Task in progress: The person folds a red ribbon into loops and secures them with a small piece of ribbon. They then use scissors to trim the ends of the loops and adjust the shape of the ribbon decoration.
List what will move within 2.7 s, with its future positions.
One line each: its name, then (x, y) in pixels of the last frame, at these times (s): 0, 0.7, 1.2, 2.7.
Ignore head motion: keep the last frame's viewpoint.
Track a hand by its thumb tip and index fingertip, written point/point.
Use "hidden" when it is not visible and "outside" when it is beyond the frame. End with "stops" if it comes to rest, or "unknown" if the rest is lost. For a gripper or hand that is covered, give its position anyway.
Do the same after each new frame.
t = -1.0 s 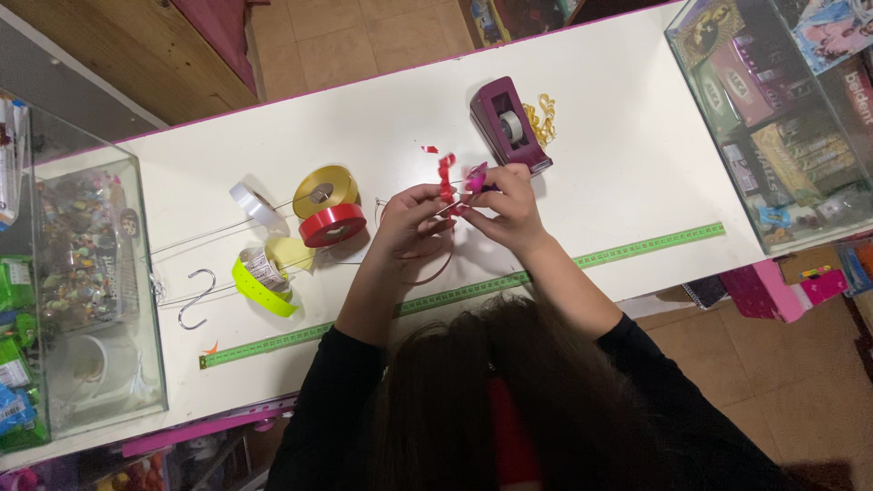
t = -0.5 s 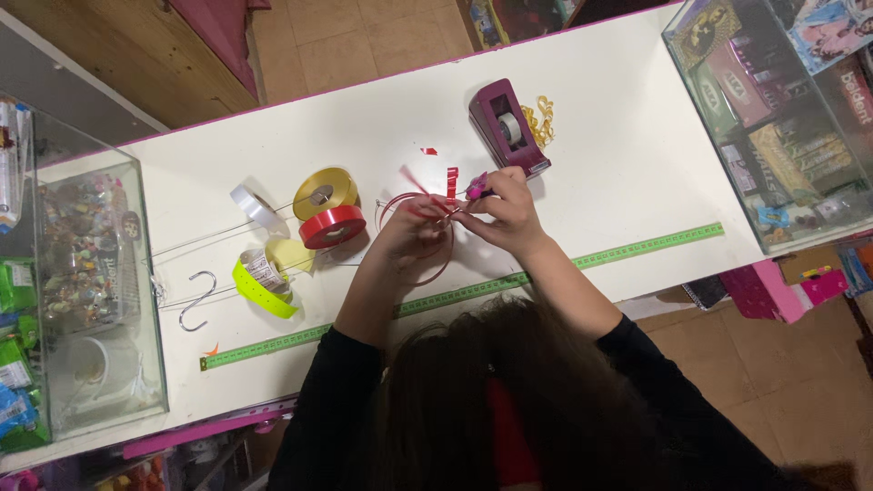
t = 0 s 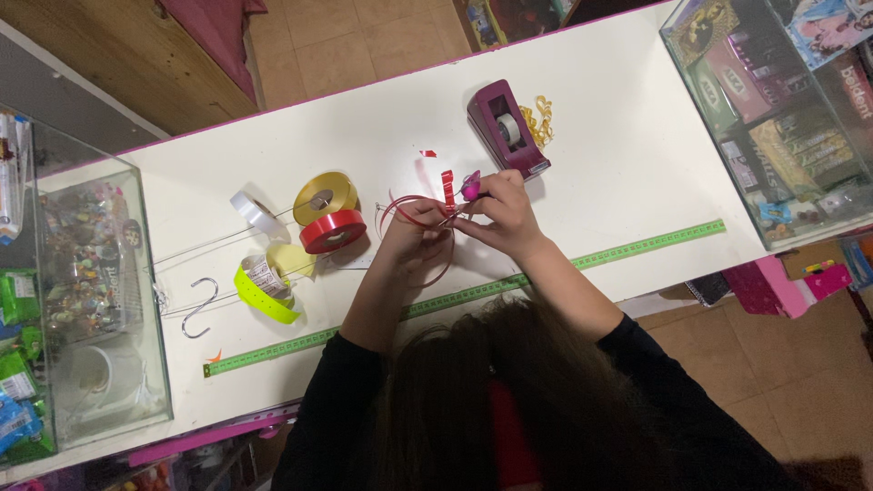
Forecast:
red curled ribbon decoration: (439, 211) (443, 204) (438, 200) (422, 194)
left hand: (453, 212)/(453, 210) (457, 214)/(452, 216) (444, 204)/(440, 208) (432, 192)/(430, 192)

